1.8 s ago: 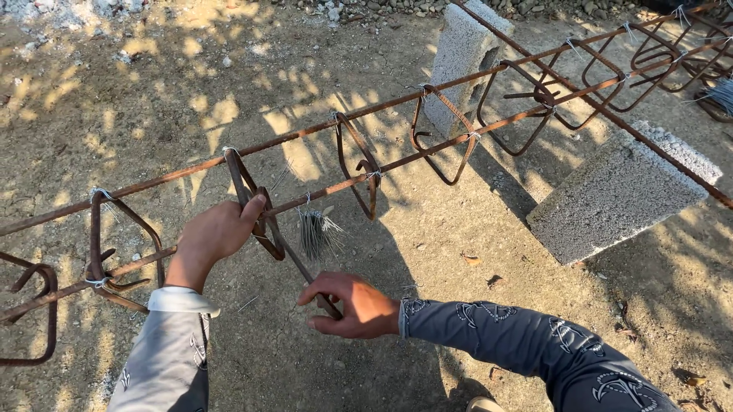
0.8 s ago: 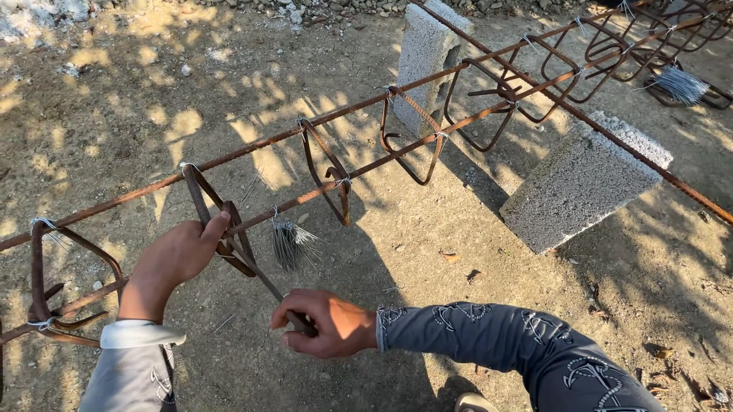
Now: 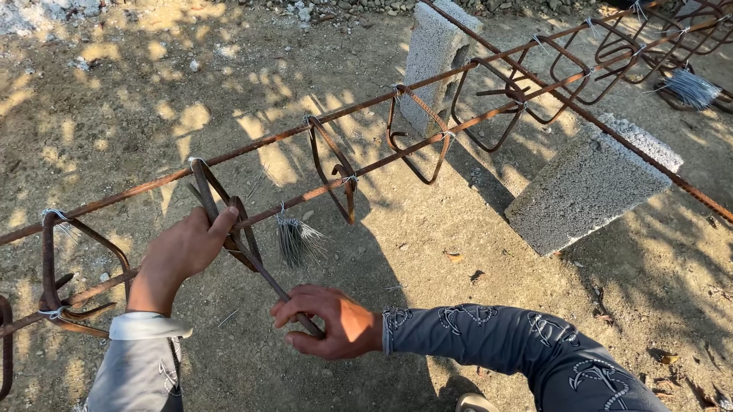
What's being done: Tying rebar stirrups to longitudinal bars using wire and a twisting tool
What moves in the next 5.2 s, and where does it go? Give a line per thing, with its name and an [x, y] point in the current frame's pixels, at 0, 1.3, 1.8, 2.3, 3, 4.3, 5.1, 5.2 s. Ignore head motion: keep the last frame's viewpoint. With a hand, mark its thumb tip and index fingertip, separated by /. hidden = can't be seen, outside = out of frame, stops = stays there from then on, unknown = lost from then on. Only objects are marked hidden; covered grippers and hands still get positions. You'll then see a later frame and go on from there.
metal wire-twisting hook tool: [278, 290] [293, 295] stops
left hand: [227, 209]/[210, 236] [221, 208]/[190, 171] [216, 208]/[210, 202] [217, 207]/[209, 205] [217, 206]/[211, 208] stops
right hand: [293, 339]/[286, 325] [324, 334]/[317, 329] [332, 320]/[328, 318] stops

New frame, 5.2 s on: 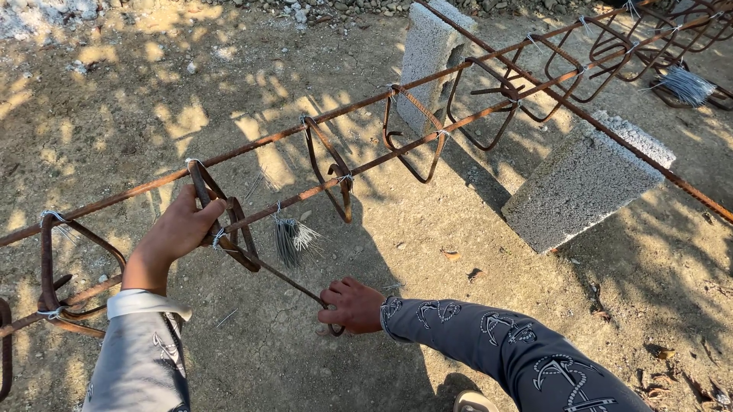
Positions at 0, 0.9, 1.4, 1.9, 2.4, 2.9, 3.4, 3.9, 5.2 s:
metal wire-twisting hook tool: [298, 286] [298, 287] [297, 286] [298, 287] [299, 288] [301, 291] [317, 286] [328, 291] [296, 304]
right hand: [335, 318]/[327, 314] [331, 318]/[326, 315] [331, 316]/[326, 314] [331, 317]/[326, 314] [332, 318]/[327, 316] [339, 324]/[328, 319] [364, 333]/[353, 327] [378, 333]/[358, 326] [349, 357]/[332, 346]

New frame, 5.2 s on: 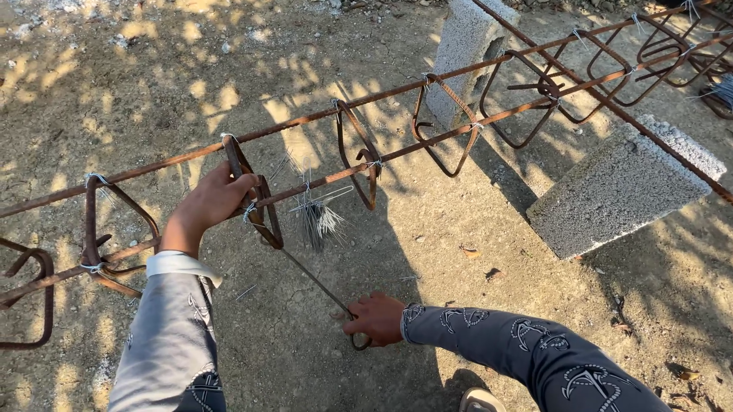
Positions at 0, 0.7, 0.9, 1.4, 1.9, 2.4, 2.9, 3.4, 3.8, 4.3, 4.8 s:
metal wire-twisting hook tool: [321, 286] [355, 301] [354, 302] [358, 303] [357, 305] [358, 306] [358, 307] [358, 307] [359, 309] [359, 305] [379, 326]
bundle of grey tie wires: [317, 222] [323, 220] [321, 221] [316, 226] [322, 216] [318, 220] [318, 223] [322, 223] [330, 224] [327, 243] [425, 208]
left hand: [250, 178]/[248, 191] [298, 223]/[287, 205] [296, 228]/[291, 224] [318, 259]/[301, 253] [338, 219]/[280, 185] [331, 203]/[311, 189] [330, 208]/[311, 189] [330, 210]/[322, 198] [343, 214]/[330, 204] [333, 223]/[320, 232] [438, 182]/[436, 188]
right hand: [368, 343]/[352, 330] [408, 344]/[386, 335] [409, 347]/[383, 336] [409, 348]/[384, 335] [408, 348]/[385, 337] [409, 349]/[384, 339] [410, 350]/[384, 340] [410, 348]/[384, 338] [411, 349]/[386, 339] [406, 348]/[386, 338] [408, 358]/[385, 340]

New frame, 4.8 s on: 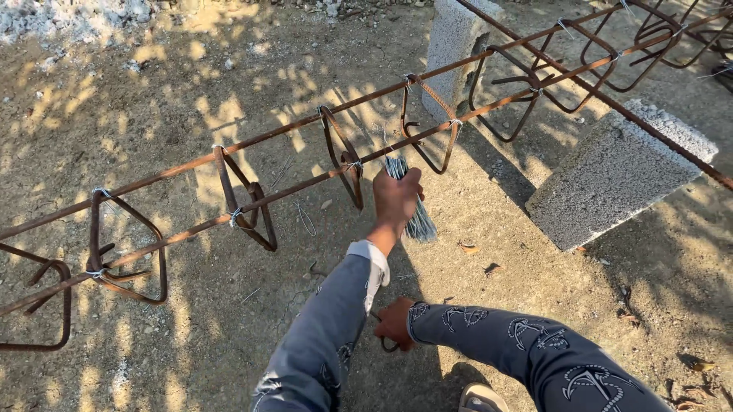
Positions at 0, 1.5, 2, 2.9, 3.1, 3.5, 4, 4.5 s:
metal wire-twisting hook tool: [378, 319] [310, 272] [334, 270] [302, 224] [286, 197] [289, 205] [316, 258] [322, 244]
bundle of grey tie wires: [409, 199] [382, 188] stops
left hand: [418, 173]/[417, 179] [248, 190]/[227, 175] [249, 191]/[229, 177] [250, 195]/[235, 180] [252, 197]/[235, 181] [247, 196]/[234, 180] [247, 194]/[228, 179] [243, 192]/[225, 180]
right hand: [407, 349]/[384, 334] [333, 316]/[327, 312] [353, 301]/[347, 300] [309, 234]/[298, 229] [307, 223]/[296, 222] [310, 234]/[298, 230] [346, 298]/[334, 290] [351, 272]/[335, 269]

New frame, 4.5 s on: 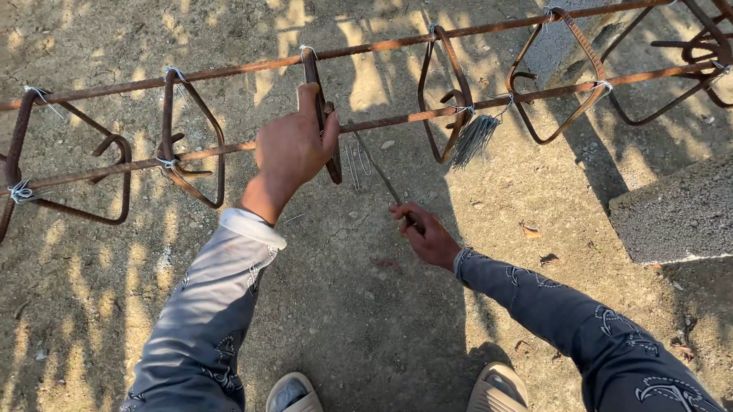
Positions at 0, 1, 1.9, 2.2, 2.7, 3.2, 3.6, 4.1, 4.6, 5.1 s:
metal wire-twisting hook tool: [388, 187] [385, 217] [387, 217] [385, 195] [384, 197] [380, 161] [377, 147] [365, 160] [367, 165] [377, 196]
left hand: [333, 111]/[315, 91] [332, 115]/[307, 91] [329, 115]/[306, 92] [329, 115]/[305, 91] [330, 115]/[306, 90] [329, 113]/[305, 90] [330, 114]/[305, 91] [331, 116]/[307, 95] [328, 163]/[307, 88] [325, 161]/[307, 129]
right hand: [410, 223]/[395, 217] [406, 247]/[394, 246] [411, 258]/[399, 251] [411, 243]/[399, 235] [409, 239]/[398, 233] [408, 221]/[391, 208] [405, 225]/[391, 210] [401, 225]/[387, 214] [401, 221]/[383, 205] [398, 227]/[383, 220]

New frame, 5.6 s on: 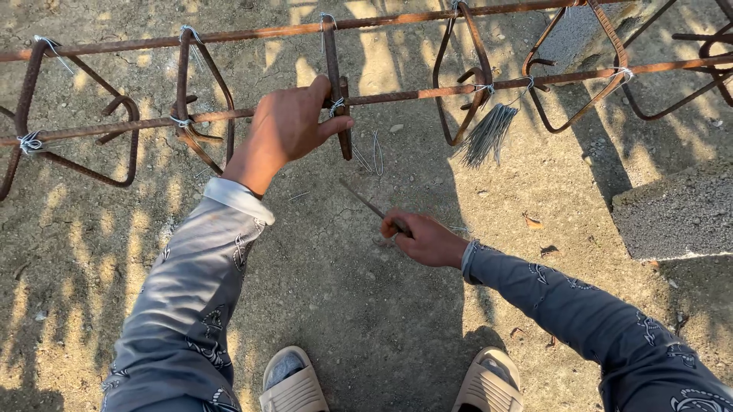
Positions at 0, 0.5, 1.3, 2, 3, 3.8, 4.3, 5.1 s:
metal wire-twisting hook tool: [374, 209] [363, 236] [362, 237] [362, 243] stops
left hand: [349, 121]/[325, 92] [349, 132]/[325, 94] [357, 122]/[345, 90] [349, 111]/[326, 77] [340, 111]/[327, 75] [338, 116]/[339, 80] [315, 109]/[342, 73] [317, 110]/[341, 74]
right hand: [400, 237]/[387, 235] [393, 261]/[375, 256] [391, 264]/[374, 259] [388, 272]/[378, 269] [388, 278]/[376, 273] [388, 281]/[375, 272] [387, 284]/[376, 276] [388, 288]/[377, 278]

